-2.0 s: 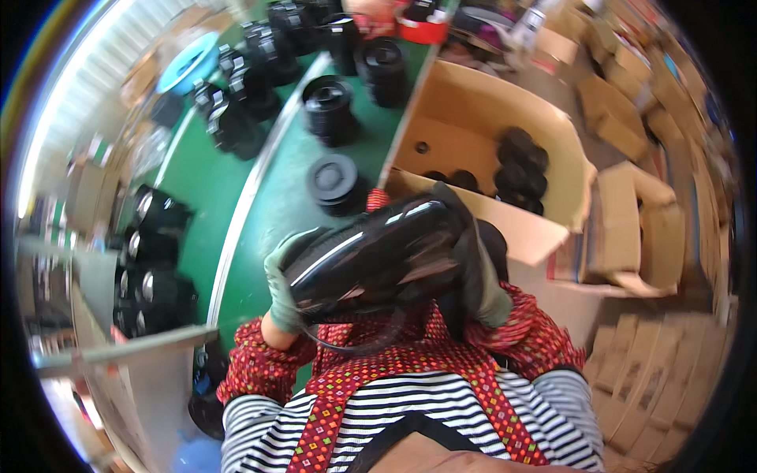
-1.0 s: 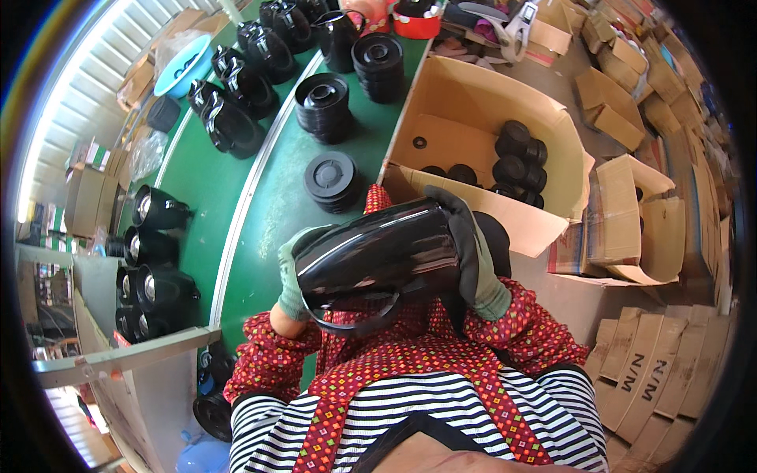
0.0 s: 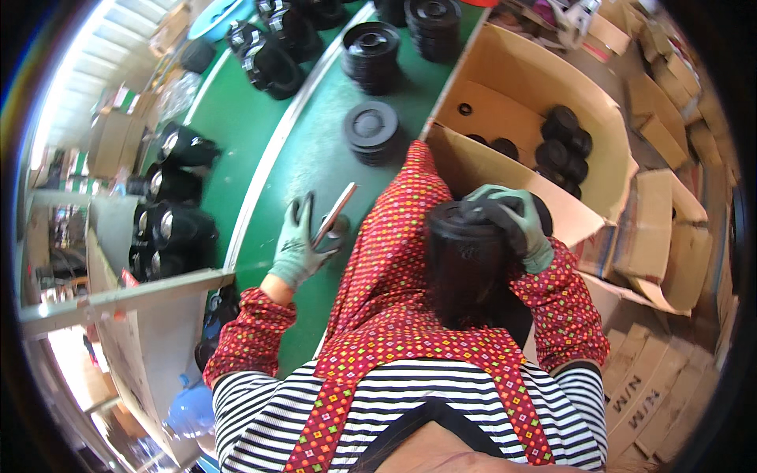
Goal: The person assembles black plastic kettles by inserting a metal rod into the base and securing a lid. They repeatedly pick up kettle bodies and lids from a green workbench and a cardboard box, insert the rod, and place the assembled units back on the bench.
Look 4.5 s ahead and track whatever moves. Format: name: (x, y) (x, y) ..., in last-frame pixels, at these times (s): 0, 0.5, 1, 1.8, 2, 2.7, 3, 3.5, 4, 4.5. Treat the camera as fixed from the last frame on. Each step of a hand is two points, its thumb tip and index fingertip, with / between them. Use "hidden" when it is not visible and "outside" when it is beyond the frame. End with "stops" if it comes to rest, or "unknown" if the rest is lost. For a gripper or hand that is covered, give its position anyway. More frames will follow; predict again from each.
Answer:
glossy black kettle: (466, 270) (453, 249) (453, 249) (453, 249) (453, 249) (453, 249) (455, 242) (288, 149) (226, 83) (231, 75)
metal T-handle wrench: (334, 218) (390, 193) (455, 197) (467, 207) (455, 218) (435, 165) (337, 217) (309, 226) stops
round black base lid: (466, 221) (451, 194) (451, 194) (451, 194) (451, 194) (451, 194) (475, 213) (356, 124) hidden hidden
left hand: (340, 251)/(313, 194) (364, 221)/(380, 169) (524, 255)/(538, 220) (464, 207)/(470, 147) (440, 195)/(448, 181) (400, 166)/(402, 158) (328, 235)/(317, 225) (269, 212)/(278, 194) (226, 85)/(228, 91) (198, 139)/(179, 143)
right hand: (481, 210)/(471, 213) (451, 200)/(424, 144) (450, 182)/(439, 184) (461, 223)/(463, 181) (465, 222)/(468, 173) (470, 254)/(472, 177) (470, 230)/(482, 195) (384, 114)/(365, 118) (374, 211)/(366, 184) (380, 201)/(368, 182)

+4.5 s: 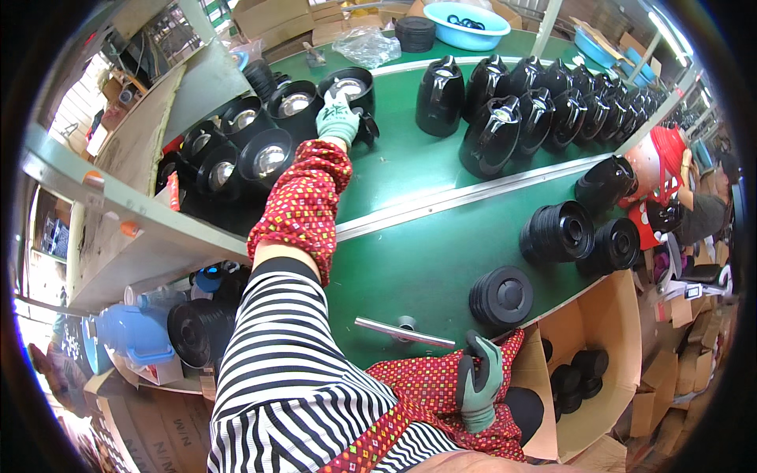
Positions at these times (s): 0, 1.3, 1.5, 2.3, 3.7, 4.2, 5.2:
glossy black kettle: (350, 101) (422, 376) (406, 347) (463, 399) (499, 434) (508, 432) (477, 462)
metal T-handle wrench: (405, 332) (405, 332) (405, 332) (405, 332) (405, 332) (405, 332) (423, 349)
round black base lid: (507, 296) (507, 296) (502, 288) (523, 436) (531, 454) (541, 457) (501, 427)
left hand: (360, 112)/(341, 94) (396, 382)/(409, 319) (372, 374)/(383, 317) (421, 394)/(438, 370) (453, 403)/(473, 369) (458, 403)/(489, 375) (385, 349)/(423, 312)
right hand: (466, 359)/(472, 337) (496, 372)/(471, 345) (480, 300)/(508, 264) (498, 467)/(547, 404) (556, 459)/(551, 413) (538, 461)/(566, 423) (494, 425)/(495, 410)

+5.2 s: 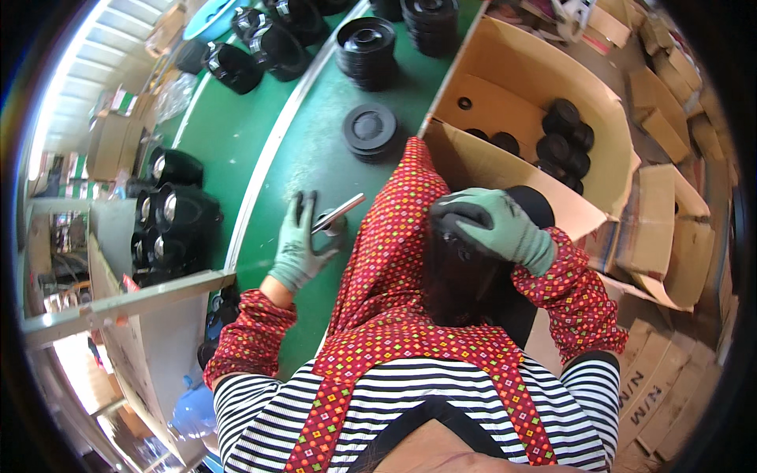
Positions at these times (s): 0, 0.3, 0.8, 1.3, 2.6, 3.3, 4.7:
glossy black kettle: (461, 270) (466, 239) (477, 208) (477, 208) (477, 208) (451, 244) (256, 81)
metal T-handle wrench: (330, 220) (348, 188) (467, 180) (468, 179) (467, 184) (341, 215) (333, 217)
round black base lid: (461, 220) (466, 213) (444, 199) (444, 199) (444, 199) (450, 213) hidden
left hand: (334, 251)/(317, 198) (325, 227)/(329, 187) (472, 224)/(498, 177) (542, 252)/(546, 211) (454, 194)/(465, 178) (327, 225)/(316, 206) (190, 140)/(166, 156)
right hand: (449, 224)/(439, 211) (462, 204)/(443, 183) (447, 171)/(437, 151) (437, 195)/(426, 202) (480, 221)/(474, 164) (461, 258)/(464, 212) (409, 149)/(400, 148)

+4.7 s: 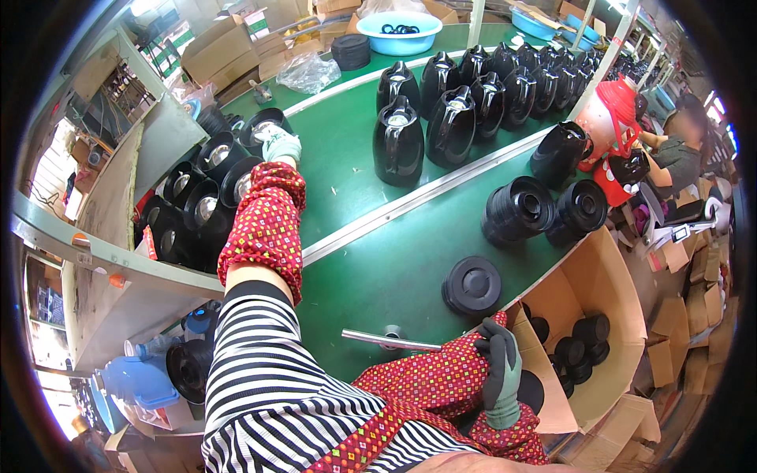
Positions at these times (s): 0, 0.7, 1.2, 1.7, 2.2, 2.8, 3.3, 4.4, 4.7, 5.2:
glossy black kettle: (267, 132) (431, 305) (440, 388) (375, 343) (424, 359) (481, 386) (475, 400) (493, 412) (477, 412) (466, 414)
round black base lid: (475, 284) (475, 284) (475, 284) (471, 277) (493, 374) (539, 400) (528, 419) (542, 440) (518, 427) (538, 451)
left hand: (302, 131)/(269, 123) (380, 335)/(398, 318) (385, 357)/(411, 337) (352, 339)/(374, 329) (391, 342)/(410, 334) (435, 369)/(442, 329) (428, 387)/(436, 352) (451, 382)/(466, 350) (454, 395)/(479, 360) (451, 375)/(471, 363)
right hand: (501, 337)/(489, 323) (459, 295)/(449, 274) (508, 404)/(476, 350) (447, 296)/(467, 251) (483, 399)/(509, 333) (554, 406)/(548, 351) (536, 419)/(551, 369) (545, 429)/(555, 380) (547, 394)/(521, 366) (516, 458)/(556, 414)

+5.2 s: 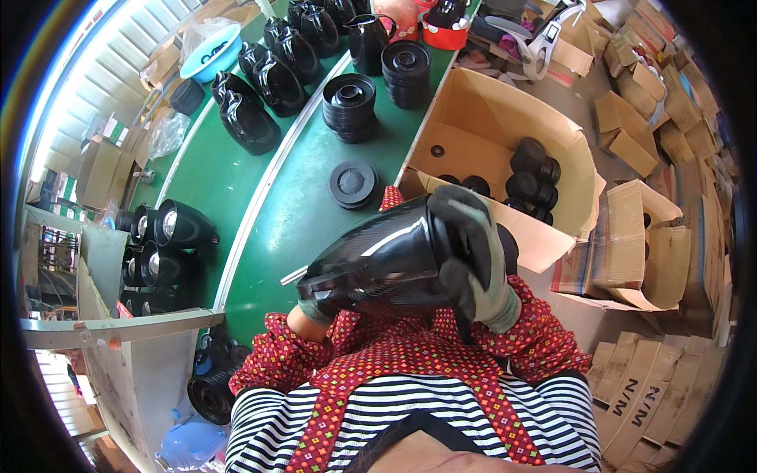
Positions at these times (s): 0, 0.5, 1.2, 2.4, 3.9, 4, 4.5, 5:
glossy black kettle: (376, 263) (417, 270) (435, 293) (433, 279) stops
metal T-handle wrench: (296, 276) (296, 276) (325, 243) (449, 199) (399, 164) (349, 173) (315, 260) (416, 194)
round black base lid: (450, 242) (465, 232) (433, 251) hidden (433, 244) stops
left hand: (368, 252)/(385, 233) (392, 288)/(400, 260) (308, 272)/(312, 241) (423, 265)/(429, 270) (374, 191)/(377, 180) (323, 201)/(324, 197) (300, 276)/(292, 257) (395, 199)/(395, 164)
right hand: (438, 265)/(439, 199) (464, 217)/(451, 203) (442, 260)/(439, 248) (440, 239)/(436, 227) (479, 208)/(468, 175) (478, 218)/(468, 190) (452, 206)/(439, 187) (412, 190)/(398, 173)

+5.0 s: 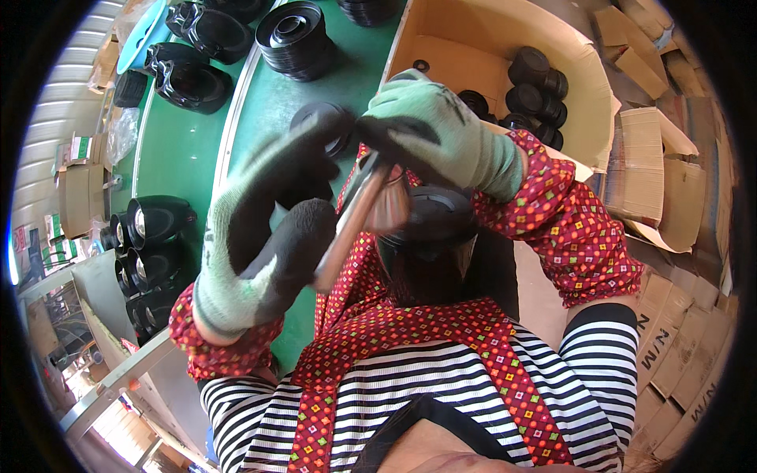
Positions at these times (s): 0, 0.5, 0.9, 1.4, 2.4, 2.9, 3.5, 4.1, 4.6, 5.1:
glossy black kettle: (426, 258) (426, 258) (426, 258) (426, 258) (426, 258) (426, 258) (411, 246) (182, 159) (165, 104) (152, 112)
metal T-handle wrench: (364, 210) (399, 202) (424, 197) (420, 179) (419, 188) (419, 193) (293, 226) (291, 235) stops
left hand: (328, 229)/(337, 130) (463, 250)/(480, 207) (471, 310)/(484, 273) (415, 282)/(418, 263) (395, 202)/(402, 181) (391, 189)/(417, 157) (303, 253)/(276, 226) (198, 191)/(201, 181) (166, 105)/(163, 118) (171, 204)/(149, 213)
right hand: (379, 148)/(355, 128) (409, 186)/(382, 160) (412, 203)/(401, 173) (425, 192)/(417, 164) (392, 217)/(416, 178) (415, 206)/(433, 159) (436, 206)/(433, 176) (324, 156)/(314, 134) (334, 191)/(314, 166) (327, 188)/(311, 167)

